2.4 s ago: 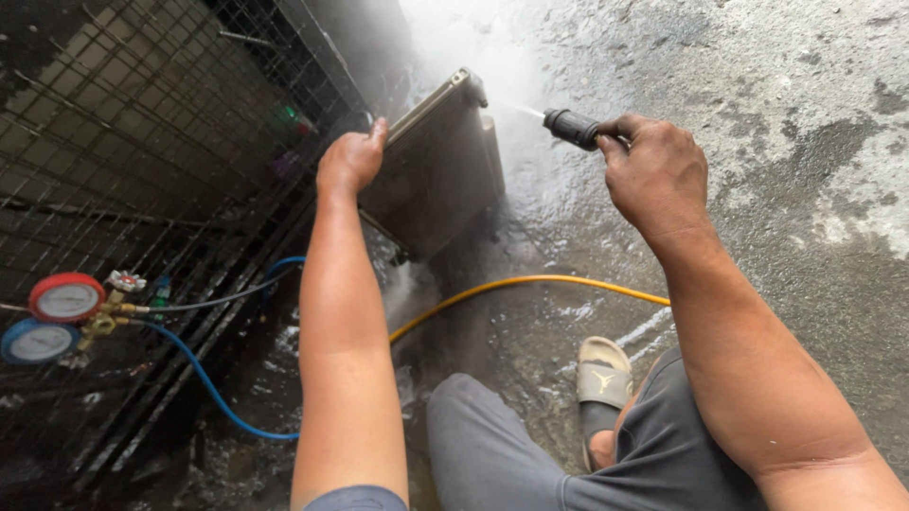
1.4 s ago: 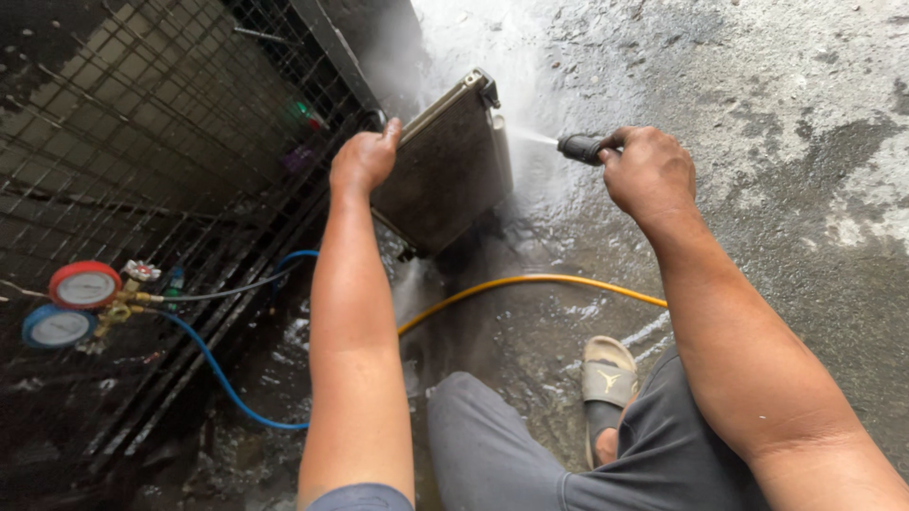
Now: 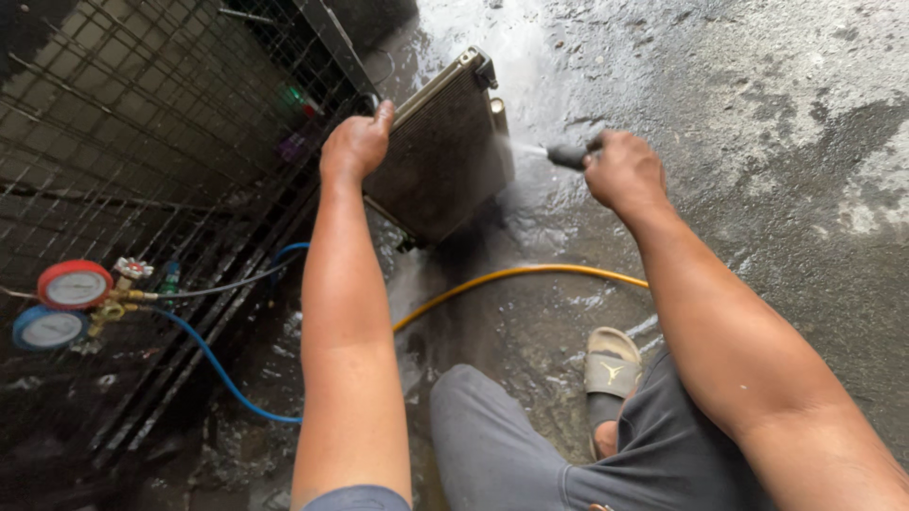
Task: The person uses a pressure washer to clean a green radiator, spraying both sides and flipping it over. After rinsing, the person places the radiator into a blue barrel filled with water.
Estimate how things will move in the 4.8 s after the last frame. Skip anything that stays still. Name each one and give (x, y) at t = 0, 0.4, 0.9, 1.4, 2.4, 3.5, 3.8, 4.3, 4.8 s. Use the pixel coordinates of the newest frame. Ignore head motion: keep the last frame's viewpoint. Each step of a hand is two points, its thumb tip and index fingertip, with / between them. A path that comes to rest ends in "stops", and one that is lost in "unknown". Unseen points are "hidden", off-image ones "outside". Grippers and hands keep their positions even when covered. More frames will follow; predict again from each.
black pressure washer nozzle with yellow hose: (568, 156) (566, 158) (560, 140) (562, 165) (560, 209) (554, 220) (555, 194) (546, 180) (543, 180)
right hand: (586, 160)/(591, 149) (585, 160)/(583, 151) (586, 156)/(587, 147) (578, 171)/(584, 161) (574, 214)/(576, 206) (577, 216)/(573, 208) (571, 206)/(567, 199) (569, 190)/(567, 180) (568, 186)/(566, 175)

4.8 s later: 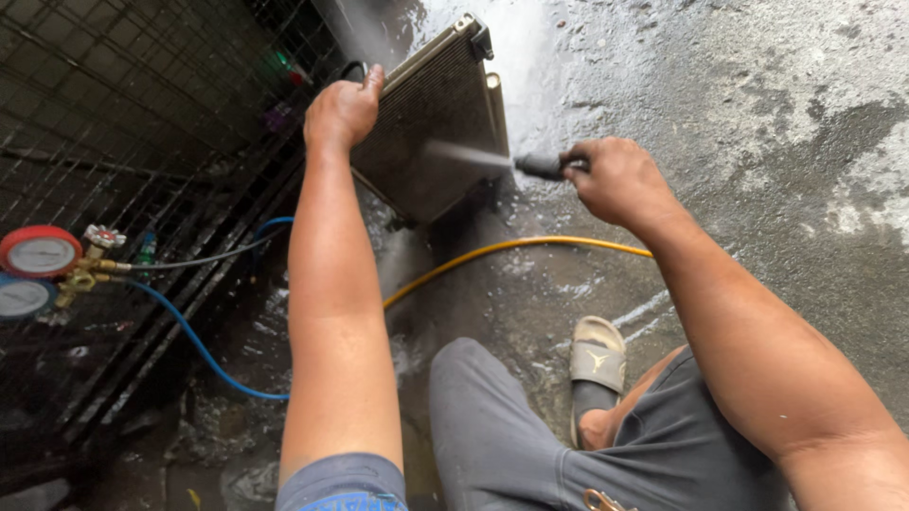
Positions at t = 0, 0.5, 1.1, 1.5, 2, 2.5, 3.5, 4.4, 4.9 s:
green radiator: (432, 126) (430, 125) (429, 128) (429, 128) (425, 127) (430, 130) (391, 128) (439, 162) (434, 181)
black pressure washer nozzle with yellow hose: (540, 166) (540, 155) (524, 141) (483, 169) (512, 150) (558, 118) (557, 141) (616, 165) (610, 162)
left hand: (378, 66)/(368, 98) (374, 64)/(363, 94) (374, 66)/(364, 95) (374, 68)/(361, 98) (371, 67)/(359, 97) (369, 65)/(362, 91) (315, 79)/(310, 100) (372, 111)/(353, 136) (364, 151)/(292, 165)
right hand: (565, 174)/(563, 162) (571, 166)/(569, 154) (560, 160)/(560, 146) (520, 184)/(517, 169) (548, 167)/(545, 151) (594, 137)/(594, 122) (583, 155)/(583, 144) (644, 161)/(642, 152) (642, 157)/(637, 146)

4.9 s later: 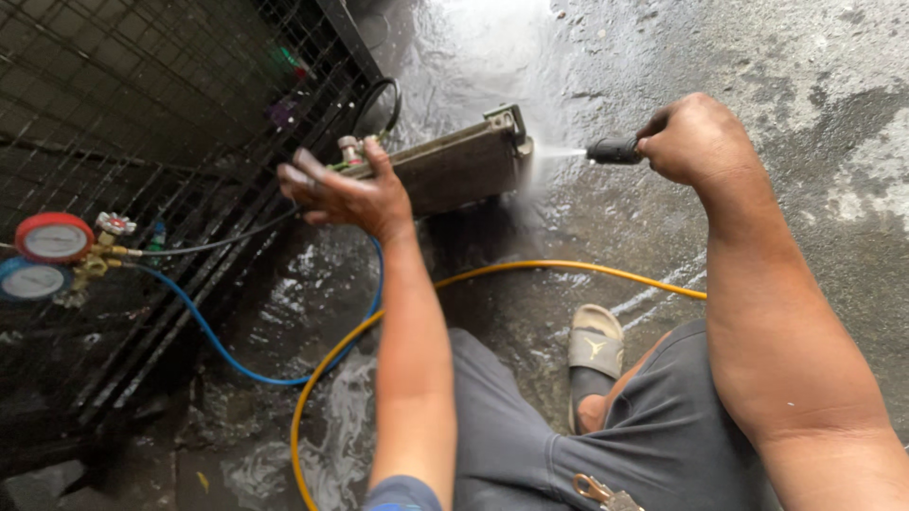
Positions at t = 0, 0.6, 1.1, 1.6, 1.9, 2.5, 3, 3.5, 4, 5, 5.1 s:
green radiator: (438, 170) (422, 199) (412, 238) (435, 253) (448, 250) (449, 245) stops
black pressure washer nozzle with yellow hose: (612, 152) (600, 142) (558, 168) (494, 186) (511, 159) (515, 176) (521, 182) (506, 241) (541, 188) (537, 202) (528, 210)
left hand: (368, 140)/(298, 154) (351, 177)/(272, 185) (335, 256)/(298, 268) (366, 302)/(370, 303) (375, 298)/(387, 291) stops
right hand: (644, 146)/(639, 135) (630, 138)/(624, 130) (582, 165)/(583, 153) (521, 187)/(513, 182) (536, 163)/(533, 159) (536, 175)/(536, 170) (540, 174)/(544, 174) (532, 226)/(515, 224) (560, 179)/(560, 174) (529, 209)/(564, 185) (528, 212)/(555, 194)

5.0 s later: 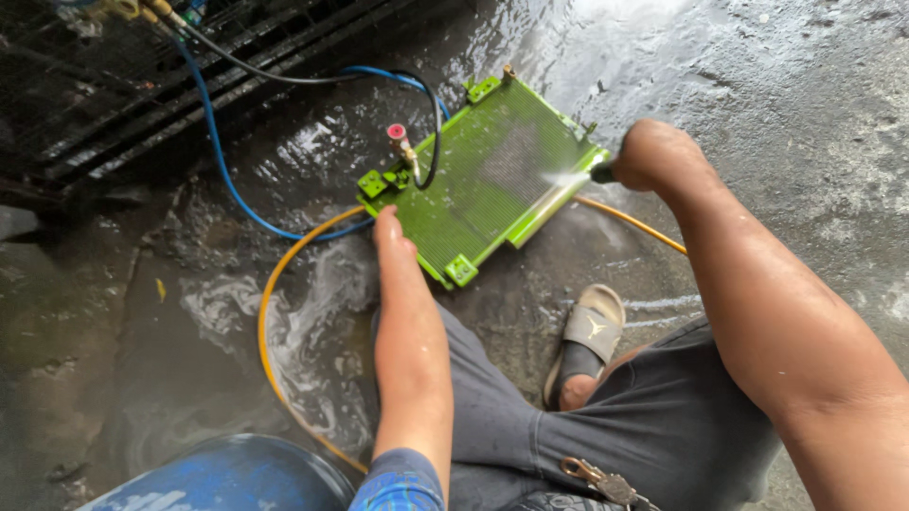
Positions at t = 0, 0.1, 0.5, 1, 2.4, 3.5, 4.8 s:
black pressure washer nozzle with yellow hose: (604, 173) (591, 177) (628, 150) (570, 203) (589, 143) (511, 185) (524, 168)
left hand: (393, 196)/(406, 195) (392, 196)/(402, 196) (392, 195)/(402, 195) (393, 195)/(403, 194) (394, 197)/(404, 195) (367, 199)/(387, 188) (433, 162)/(415, 152)
right hand: (594, 177)/(640, 168) (592, 179)/(627, 174) (620, 158)/(671, 151) (562, 211)/(598, 195) (613, 154)/(613, 155) (557, 185)/(537, 182) (562, 187)/(553, 181)

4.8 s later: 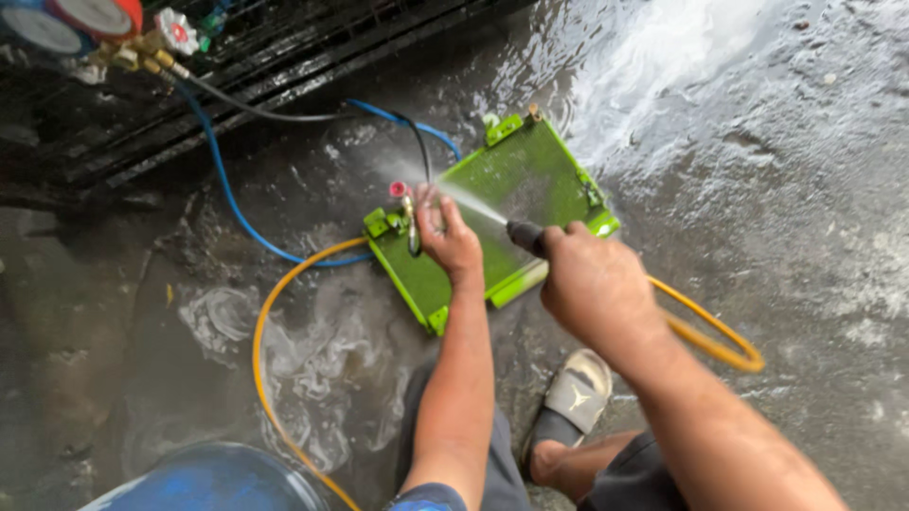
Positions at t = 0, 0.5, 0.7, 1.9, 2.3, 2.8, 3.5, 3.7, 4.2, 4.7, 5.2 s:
black pressure washer nozzle with yellow hose: (527, 237) (634, 299) (676, 417) hidden hidden hidden outside outside (226, 461) (188, 385) (240, 346)
left hand: (443, 198)/(426, 184) (447, 291)/(451, 286) (349, 427)/(358, 427) unknown
right hand: (564, 266)/(556, 254) (676, 326)/(679, 308) (712, 436)/(704, 410) unknown

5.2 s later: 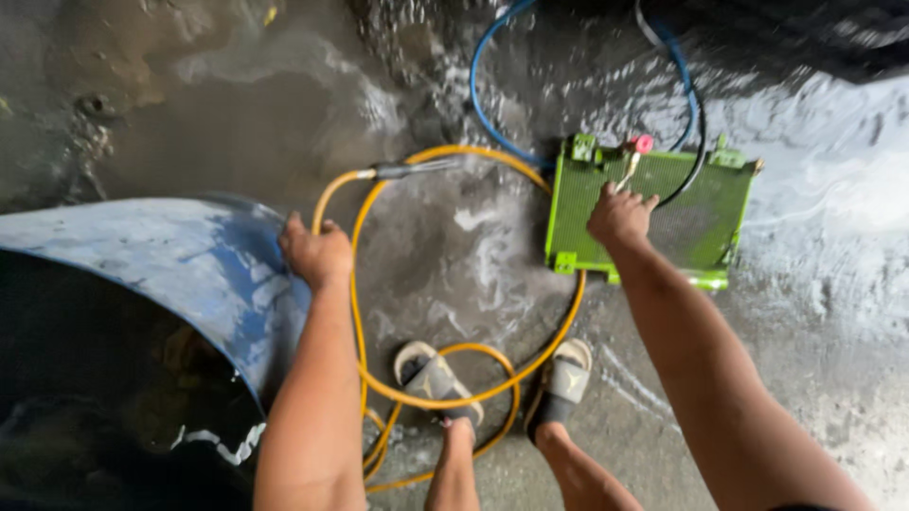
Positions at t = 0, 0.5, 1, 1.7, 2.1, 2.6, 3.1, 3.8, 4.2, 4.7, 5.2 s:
green radiator: (650, 213) (641, 231) (661, 288) (517, 395) (494, 473) outside hidden outside (72, 488) (239, 396) (155, 341)
black pressure washer nozzle with yellow hose: (389, 172) (418, 179) (418, 179) (418, 179) (418, 179) (418, 179) hidden hidden hidden hidden hidden
thin blue gauge hose: (476, 99) (476, 99) (476, 99) (476, 99) (504, 178) (462, 169) (458, 188) stops
left hand: (326, 207)/(291, 196) (509, 260)/(488, 249) (634, 308)/(608, 287) (534, 486)/(506, 459) outside outside unknown
right hand: (593, 200)/(608, 168) (611, 237)/(617, 236) (703, 307)/(702, 306) (598, 262)/(592, 226) (509, 172)/(510, 166) (571, 50)/outside (490, 266)/(456, 292) (349, 330)/(368, 313) (368, 285)/(374, 242) (377, 273)/(412, 211) (317, 299)/(360, 229)

